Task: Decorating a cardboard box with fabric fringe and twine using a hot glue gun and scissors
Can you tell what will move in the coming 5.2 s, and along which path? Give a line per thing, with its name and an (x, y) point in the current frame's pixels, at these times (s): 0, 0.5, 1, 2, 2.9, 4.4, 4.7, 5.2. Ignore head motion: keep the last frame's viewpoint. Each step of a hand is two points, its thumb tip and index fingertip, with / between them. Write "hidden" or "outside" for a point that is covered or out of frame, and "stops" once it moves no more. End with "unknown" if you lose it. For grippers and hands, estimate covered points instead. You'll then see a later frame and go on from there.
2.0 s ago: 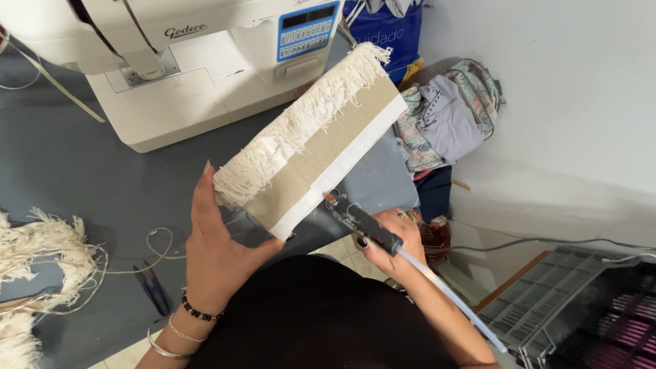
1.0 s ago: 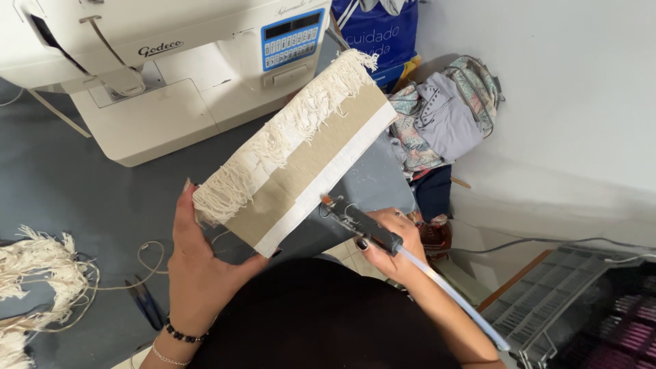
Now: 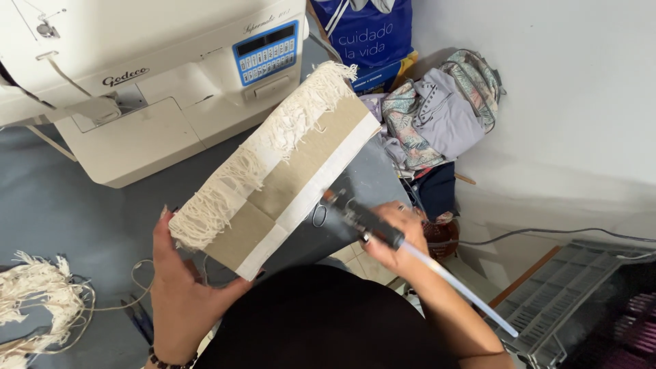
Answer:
fabric-covered box with fringe: (277, 169) (277, 170) (276, 170) (273, 171) (272, 170) (254, 179) stops
black hot glue gun: (369, 220) (387, 198) (390, 191) (414, 163) (420, 157) (354, 192) stops
length of jute twine: (138, 282) (138, 282) (138, 282) (138, 282) (138, 282) outside outside outside
left hand: (253, 271)/(164, 208) (253, 273)/(163, 211) (253, 273)/(164, 211) (252, 274)/(161, 212) (250, 269)/(162, 210) outside outside unknown
right hand: (365, 235)/(369, 225) (378, 215)/(385, 217) (382, 210)/(388, 210) (404, 181)/(414, 192) (410, 173)/(422, 183) outside (271, 304)/(267, 311) unknown

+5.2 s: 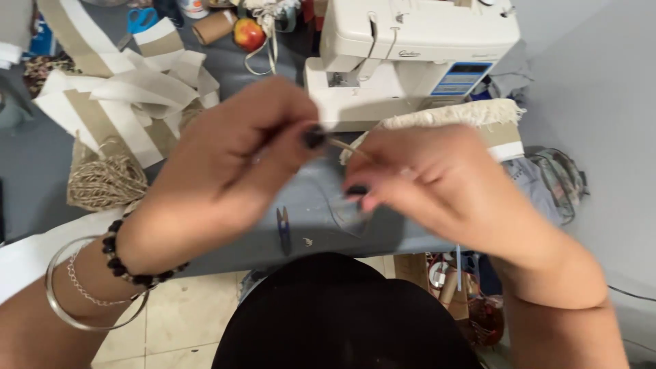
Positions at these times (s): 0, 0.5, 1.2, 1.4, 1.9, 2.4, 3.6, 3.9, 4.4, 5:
length of jute twine: (343, 146) (361, 147) (421, 212) (406, 220) (427, 215) (465, 206) (454, 181) (451, 177) stops
left hand: (320, 137)/(328, 144) (305, 179)/(332, 181) (341, 218)/(350, 231) (358, 222)/(351, 240) (395, 226)/(399, 232) (409, 221)/(412, 222) (375, 199)/(372, 202) (374, 202)/(371, 203) (375, 201)/(371, 205) (378, 198)/(375, 201)

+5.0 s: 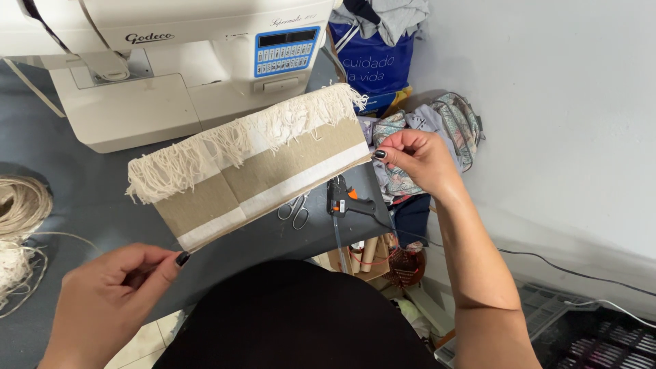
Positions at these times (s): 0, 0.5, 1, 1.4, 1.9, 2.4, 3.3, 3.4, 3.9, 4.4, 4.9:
length of jute twine: (281, 204) (280, 203) (284, 199) (284, 201) (279, 204) (278, 203) (284, 198) (284, 198) (279, 194) stops
left hand: (175, 264)/(176, 266) (176, 261)/(177, 263) (176, 255)/(179, 260) (180, 256)/(182, 253) (180, 261)/(184, 257) (180, 259)/(184, 255) (187, 252)/(188, 261) (187, 251)/(188, 261) (182, 249)/(184, 257) (178, 245)/(181, 250) (177, 239)/(180, 244)
right hand: (380, 150)/(381, 152) (379, 150)/(378, 151) (376, 150)/(380, 146) (383, 152)/(385, 147) (377, 150)/(379, 152) (380, 154)/(381, 156) (377, 148)/(376, 149) (377, 148)/(375, 149) (371, 150)/(367, 149) (369, 150)/(366, 144) (365, 148)/(357, 135)

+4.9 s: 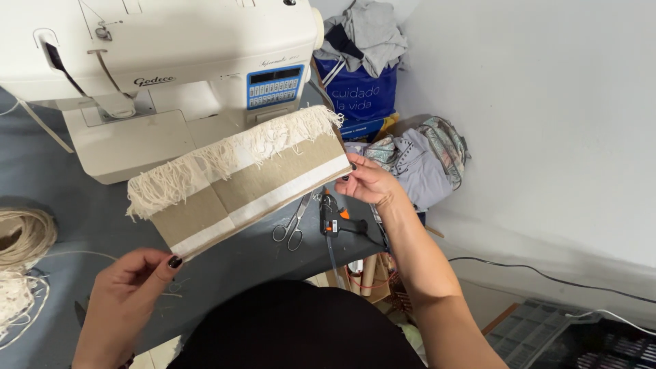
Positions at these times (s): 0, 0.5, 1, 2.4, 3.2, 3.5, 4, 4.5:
length of jute twine: (266, 215) (262, 213) (266, 216) (270, 223) (269, 220) (272, 219) (269, 224) (247, 234)
right hand: (350, 172)/(341, 160) (350, 169)/(349, 164) (372, 161)/(367, 147) (296, 254)/(295, 201) (298, 257)/(309, 198) (310, 207)/(313, 195) (291, 227)/(278, 218) (249, 284)/(236, 232)

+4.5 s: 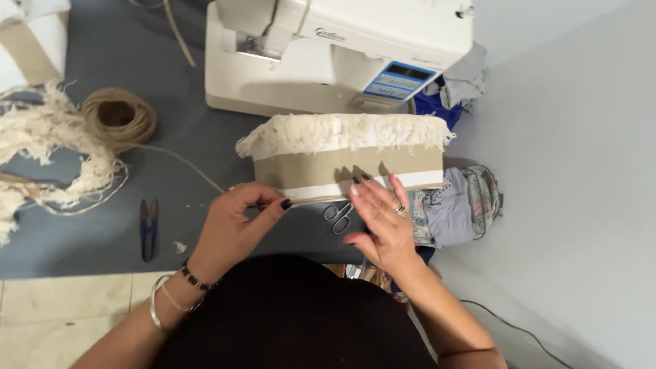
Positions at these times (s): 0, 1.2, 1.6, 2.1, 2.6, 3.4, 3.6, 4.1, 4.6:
length of jute twine: (333, 199) (311, 207) (332, 199) stops
left hand: (285, 203)/(281, 204) (262, 200)/(265, 192) (311, 213)/(320, 202) (331, 208)/(335, 194) (349, 231)/(361, 198) (416, 221)/(446, 191) (419, 219)/(451, 188) (449, 199)/(456, 183) (457, 184)/(460, 181)
right hand: (340, 242)/(345, 192) (320, 207)/(323, 191) (327, 211)/(331, 195) (341, 221)/(351, 189) (345, 246)/(373, 190) (460, 183)/(455, 176) (447, 181)/(444, 181) (450, 176)/(443, 182) (436, 178)/(433, 181)

